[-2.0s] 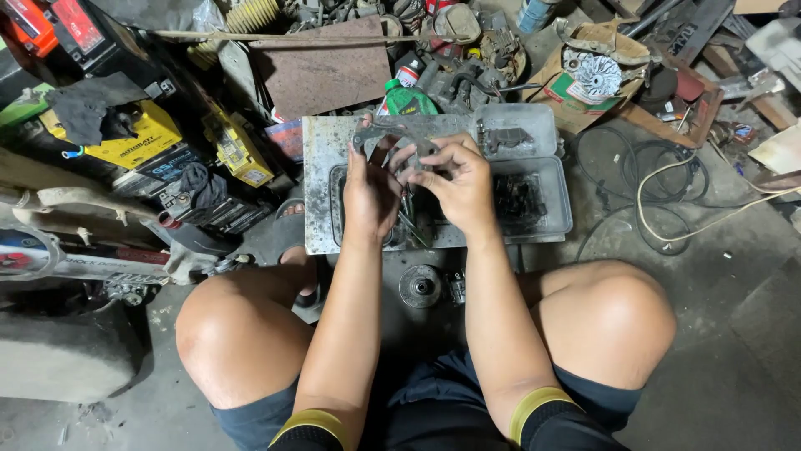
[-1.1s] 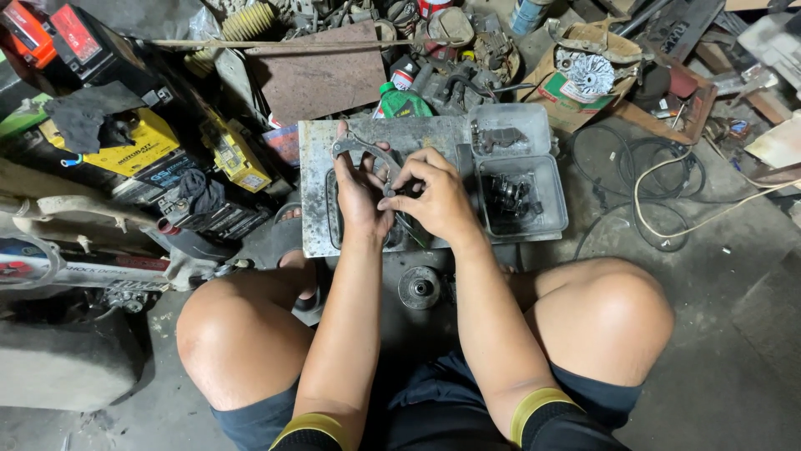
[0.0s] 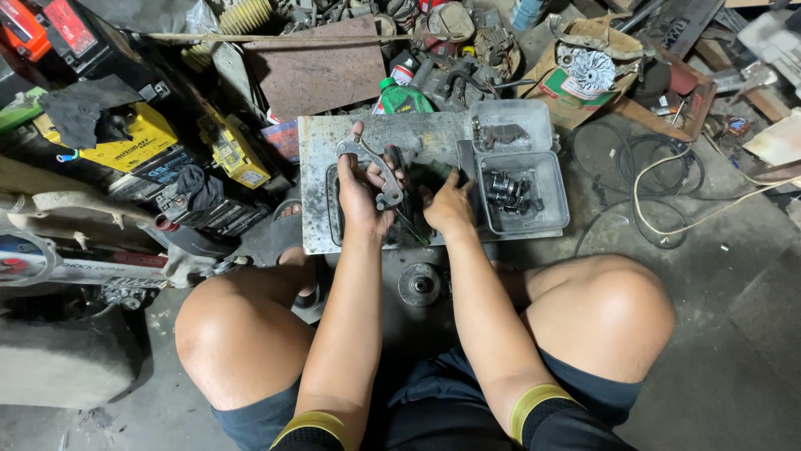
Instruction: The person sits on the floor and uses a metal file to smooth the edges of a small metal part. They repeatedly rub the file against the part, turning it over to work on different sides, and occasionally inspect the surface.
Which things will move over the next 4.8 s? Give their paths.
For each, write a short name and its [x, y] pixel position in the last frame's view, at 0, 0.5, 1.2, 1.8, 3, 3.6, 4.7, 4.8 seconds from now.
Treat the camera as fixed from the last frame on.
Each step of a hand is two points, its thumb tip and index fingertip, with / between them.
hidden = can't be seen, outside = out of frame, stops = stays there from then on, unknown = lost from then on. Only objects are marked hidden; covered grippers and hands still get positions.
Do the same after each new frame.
curved flat metal bracket: [377, 162] [377, 164] [379, 165] [383, 165] [409, 184] [401, 188] [415, 186] [408, 189]
flat dark grey file: [468, 167] [468, 167] [459, 167] [448, 161] [414, 160] [421, 181] [414, 155] [418, 169]
left hand: [345, 148]/[359, 126] [348, 149]/[361, 129] [352, 151]/[365, 132] [354, 150]/[367, 132] [381, 154]/[397, 153] [376, 153]/[381, 147] [394, 156]/[406, 156] [389, 149]/[394, 145]
right hand: [421, 192]/[454, 177] [431, 187]/[455, 179] [463, 196]/[464, 189] [451, 184]/[455, 179] [431, 168]/[430, 164] [440, 189]/[438, 183] [428, 162]/[426, 159] [437, 174]/[436, 169]

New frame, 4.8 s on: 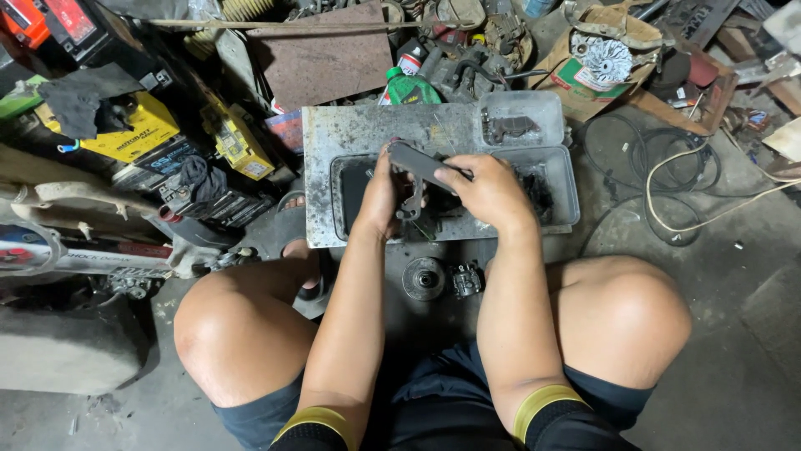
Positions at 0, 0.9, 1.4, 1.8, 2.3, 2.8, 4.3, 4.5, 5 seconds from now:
flat dark grey file: [427, 167] [421, 152] [421, 151] [424, 166] [425, 162] [422, 152] [425, 152] [426, 170] [428, 157]
left hand: [396, 142]/[401, 137] [389, 140]/[405, 146] [400, 148]/[408, 144] [392, 144]/[408, 148] [390, 142]/[415, 164] [399, 145]/[404, 140] [395, 147]/[405, 143] [384, 141]/[408, 164] [391, 152]/[419, 164]

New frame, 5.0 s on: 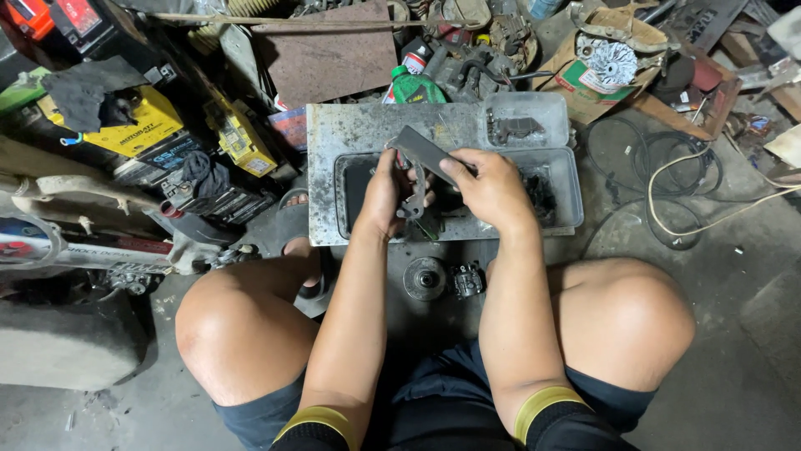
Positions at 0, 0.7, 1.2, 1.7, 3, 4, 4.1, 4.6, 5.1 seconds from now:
curved flat metal bracket: [418, 175] [381, 157] [378, 154] [374, 154] [372, 153] [387, 160] [374, 153] [376, 153] [411, 173]
flat dark grey file: [431, 155] [424, 187] [407, 174] [414, 186] [414, 184] [405, 166] [409, 176] [415, 182] [416, 157]
left hand: [394, 150]/[422, 163] [357, 147]/[394, 158] [350, 142]/[388, 150] [345, 149]/[389, 150] [342, 145]/[391, 146] [363, 127]/[384, 136] [350, 139]/[378, 141] [350, 145]/[376, 152] [381, 145]/[407, 162]
right hand: [447, 161]/[445, 157] [440, 192]/[435, 191] [428, 175]/[422, 175] [429, 189]/[425, 189] [431, 186]/[427, 188] [423, 169]/[419, 171] [425, 177]/[421, 178] [430, 186]/[427, 185] [430, 158]/[429, 160]

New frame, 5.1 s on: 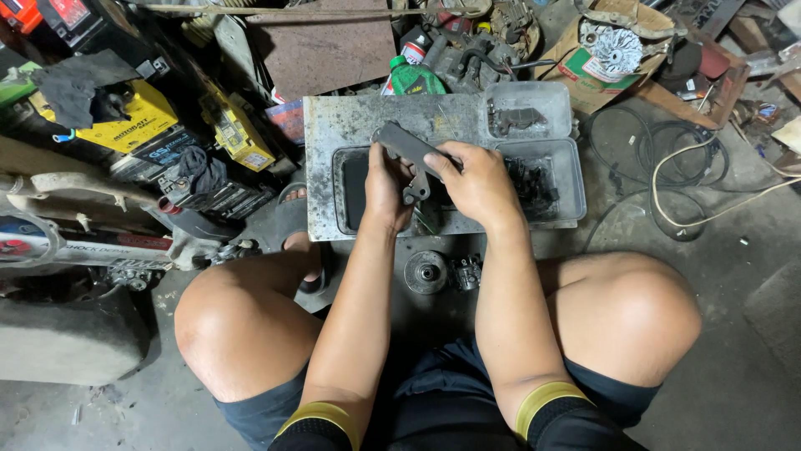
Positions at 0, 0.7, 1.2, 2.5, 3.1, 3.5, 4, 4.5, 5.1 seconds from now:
curved flat metal bracket: [412, 165] [424, 168] [422, 164] [424, 187] [438, 166] [417, 150] [417, 154] [422, 158] [424, 160]
flat dark grey file: [417, 149] [424, 139] [427, 138] [454, 121] [485, 114] [461, 113] [443, 128] [438, 125] [437, 124]
left hand: [381, 137]/[408, 155] [398, 137]/[429, 141] [398, 139]/[430, 147] [389, 133]/[434, 166] [440, 161]/[449, 163] [408, 139]/[428, 143] [407, 136]/[430, 147] [407, 140]/[430, 152] [408, 139]/[429, 156]
right hand: [431, 151]/[430, 153] [441, 148]/[438, 151] [444, 143]/[441, 148] [447, 136]/[456, 163] [477, 126]/[479, 148] [469, 124]/[471, 128] [441, 137]/[451, 138] [434, 137]/[442, 140] [440, 134]/[446, 145]

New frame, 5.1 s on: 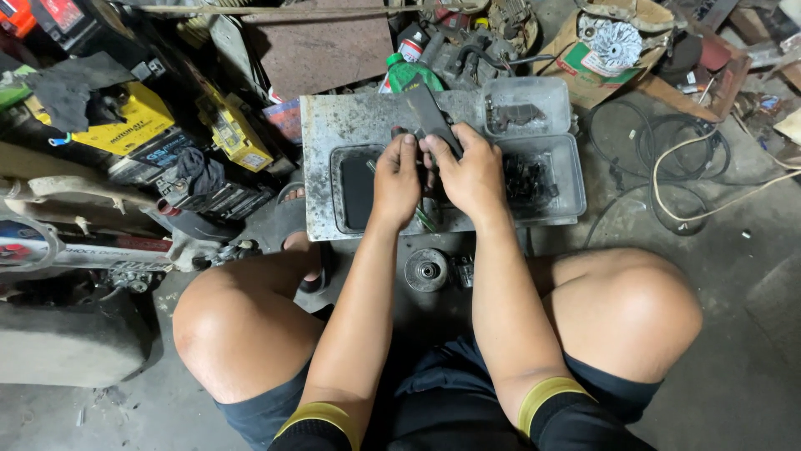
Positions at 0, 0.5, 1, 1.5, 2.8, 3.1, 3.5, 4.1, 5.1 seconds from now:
curved flat metal bracket: [421, 158] [406, 151] [411, 161] [416, 164] [412, 191] [411, 183] [412, 184] [410, 197] [411, 183]
flat dark grey file: [433, 121] [459, 134] [466, 151] [471, 157] [457, 185] [469, 181] [469, 185] [452, 190] [469, 181]
left hand: [404, 137]/[426, 153] [403, 136]/[415, 158] [412, 147]/[419, 172] [417, 157]/[420, 180] [424, 170]/[424, 205] [412, 167]/[415, 196] [410, 169]/[413, 199] [416, 177]/[418, 205] [414, 165]/[417, 197]
right hand: [436, 132]/[443, 142] [467, 144]/[461, 142] [471, 154]/[473, 144] [469, 159]/[471, 148] [458, 190]/[459, 174] [469, 186]/[471, 171] [469, 188]/[471, 173] [453, 196]/[454, 181] [469, 188]/[471, 173]

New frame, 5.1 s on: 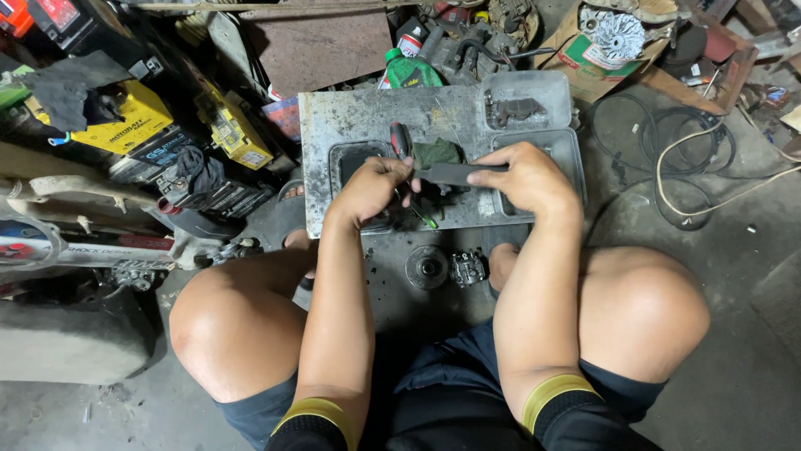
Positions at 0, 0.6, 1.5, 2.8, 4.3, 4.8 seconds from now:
curved flat metal bracket: [411, 178] [405, 162] [402, 146] [422, 171] [415, 119] [421, 138]
flat dark grey file: [468, 175] [441, 151] [471, 131] [465, 130] [460, 118] [450, 129]
left hand: [414, 160]/[416, 192] [400, 133]/[422, 158] [390, 131]/[411, 153] [427, 153]/[433, 181] [423, 146]/[403, 108] [428, 150]/[425, 131]
right hand: [469, 182]/[471, 167] [445, 156]/[449, 149] [474, 139]/[478, 140] [449, 142]/[458, 149] [431, 139]/[439, 137] [450, 132]/[455, 128]

